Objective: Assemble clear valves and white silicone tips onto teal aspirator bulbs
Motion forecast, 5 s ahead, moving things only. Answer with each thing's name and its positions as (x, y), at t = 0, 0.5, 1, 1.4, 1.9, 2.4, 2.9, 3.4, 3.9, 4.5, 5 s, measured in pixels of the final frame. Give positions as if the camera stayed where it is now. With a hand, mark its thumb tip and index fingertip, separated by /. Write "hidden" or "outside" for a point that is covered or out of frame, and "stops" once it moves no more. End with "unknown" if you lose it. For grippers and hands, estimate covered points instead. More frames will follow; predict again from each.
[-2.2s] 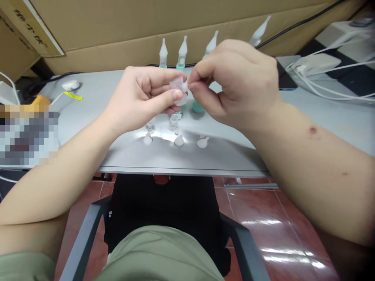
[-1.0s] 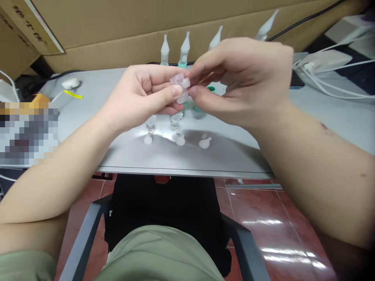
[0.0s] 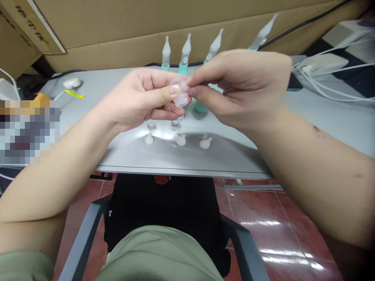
clear plastic valve tube: (180, 92) (181, 99) (181, 102) (179, 100) (180, 103) (180, 105) (180, 105) (179, 103) (179, 100) (179, 103) (174, 95)
small clear valve plug: (185, 86) (185, 92) (185, 97) (184, 94) (185, 99) (185, 101) (186, 102) (185, 98) (185, 95) (187, 98) (196, 119)
left hand: (185, 92)/(183, 98) (195, 96)/(188, 103) (194, 101)/(183, 106) (186, 101)/(186, 102) (199, 111)/(187, 108) (189, 106)/(189, 109) (187, 107)/(189, 108) (183, 104)/(187, 104) (184, 98)/(184, 104) (186, 107)/(179, 110) (181, 101)/(184, 90)
right hand: (172, 93)/(186, 94) (178, 99)/(183, 97) (177, 105)/(182, 101) (182, 104)/(188, 101) (177, 98)/(182, 101) (177, 100)/(186, 103) (179, 105)/(190, 106) (175, 97)/(185, 95) (174, 92)/(188, 97) (175, 103)/(190, 100) (199, 117)/(205, 119)

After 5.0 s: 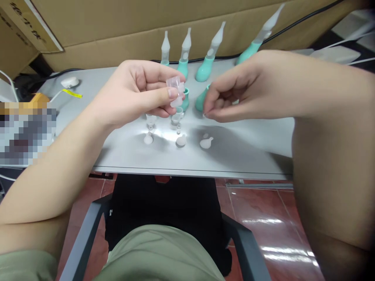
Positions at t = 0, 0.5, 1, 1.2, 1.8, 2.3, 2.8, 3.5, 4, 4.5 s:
clear plastic valve tube: (176, 91) (179, 93) (186, 90) (189, 95) (206, 114) (198, 113) stops
small clear valve plug: (198, 117) (202, 127) stops
clear plastic valve tube: (151, 121) (151, 121) (151, 121) (151, 121) (151, 121) (151, 121) (151, 121) (148, 107) (147, 115) (149, 113)
left hand: (183, 97)/(186, 85) (197, 102)/(187, 89) (194, 108)/(196, 88) (192, 115)/(194, 90) (272, 79)/(245, 48) (162, 93)/(158, 91) (132, 106)/(140, 111) (145, 115)/(143, 112) (137, 118)/(141, 116) unknown
right hand: (202, 115)/(208, 117) (208, 131)/(202, 120) (184, 104)/(173, 83) (185, 102)/(179, 96) (215, 114)/(209, 110) (196, 83)/(200, 92) (155, 113)/(147, 114) (154, 109)/(148, 111) (157, 115)/(151, 116) (151, 121)/(153, 131)

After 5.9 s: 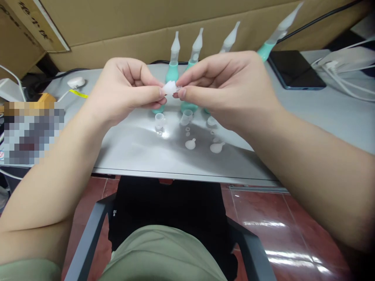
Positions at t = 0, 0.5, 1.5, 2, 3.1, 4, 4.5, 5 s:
white silicone tip: (170, 89) (171, 90) (174, 89) (176, 90) (176, 99) (171, 111) (170, 121) (174, 120)
left hand: (168, 94)/(157, 92) (165, 102)/(160, 97) (176, 103)/(176, 85) (177, 101)/(176, 88) (179, 107)/(182, 94) (172, 123)/(175, 110) (169, 134)/(172, 120) (173, 130)/(176, 116)
right hand: (169, 95)/(177, 84) (167, 96)/(177, 84) (162, 87)/(181, 88) (159, 93)/(183, 95) (167, 101)/(183, 100) (164, 120)/(180, 113) (163, 137)/(176, 112) (161, 135)/(182, 112)

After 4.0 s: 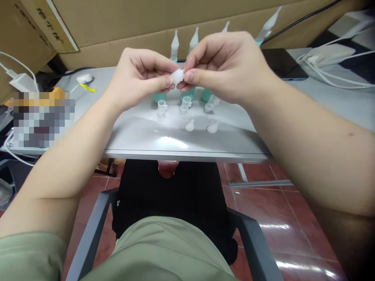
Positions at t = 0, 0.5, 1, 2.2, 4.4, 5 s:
clear plastic valve tube: (162, 108) (162, 108) (162, 108) (162, 108) (161, 107) (158, 90)
white silicone tip: (177, 76) (177, 83) (180, 81) (179, 88) (159, 124) (159, 124)
left hand: (178, 85)/(180, 73) (176, 93)/(178, 79) (179, 91)/(182, 75) (182, 98)/(178, 87) (157, 112)/(163, 113) (163, 93)/(164, 92)
right hand: (172, 82)/(184, 75) (172, 92)/(181, 73) (171, 89)/(186, 73) (174, 94)/(189, 80) unknown

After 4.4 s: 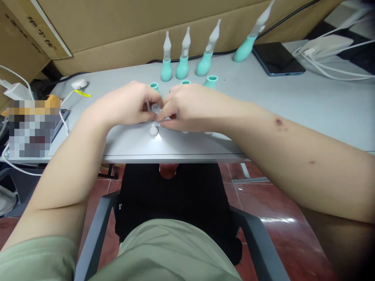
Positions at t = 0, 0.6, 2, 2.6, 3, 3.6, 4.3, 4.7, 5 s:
clear plastic valve tube: (156, 110) (153, 93) (166, 80) (166, 83) (167, 84) (167, 85) (168, 85) (167, 85) (166, 78)
small clear valve plug: hidden (160, 122) (171, 76) (170, 80) (171, 81) (171, 83) (172, 83) (172, 84) (170, 78)
left hand: (151, 118)/(158, 118) (155, 100)/(156, 98) (173, 90)/(179, 68) (174, 87)/(174, 83) (172, 90)/(176, 83) (175, 91)/(175, 83) (176, 93)/(171, 87) (176, 89)/(178, 70) (176, 81)/(177, 62)

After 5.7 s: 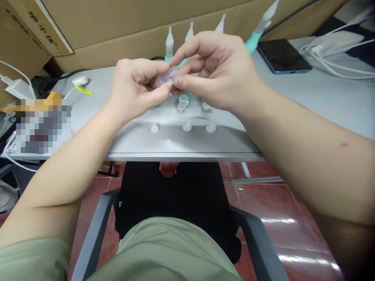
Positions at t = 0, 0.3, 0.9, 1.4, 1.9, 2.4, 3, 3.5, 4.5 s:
clear plastic valve tube: (166, 76) (167, 78) (167, 82) (168, 84) (166, 89) (166, 85) (164, 109) (166, 111) (180, 70)
teal aspirator bulb: (152, 94) (152, 94) (152, 94) (152, 94) (152, 94) (152, 94) (152, 94) (152, 94) (159, 88)
left hand: (170, 84)/(179, 85) (168, 86)/(178, 89) (170, 90)/(176, 98) (169, 95)/(177, 92) (169, 93)/(174, 98) (169, 98)/(166, 89) (155, 115)/(152, 104) (148, 99)/(156, 76) (167, 95)/(169, 92)
right hand: (160, 89)/(174, 67) (157, 87)/(176, 70) (162, 96)/(181, 78) (162, 91)/(181, 76) (159, 92)/(185, 79) (162, 90)/(169, 85) (166, 110)/(160, 111) (165, 114)/(161, 112) (170, 67)/(178, 61)

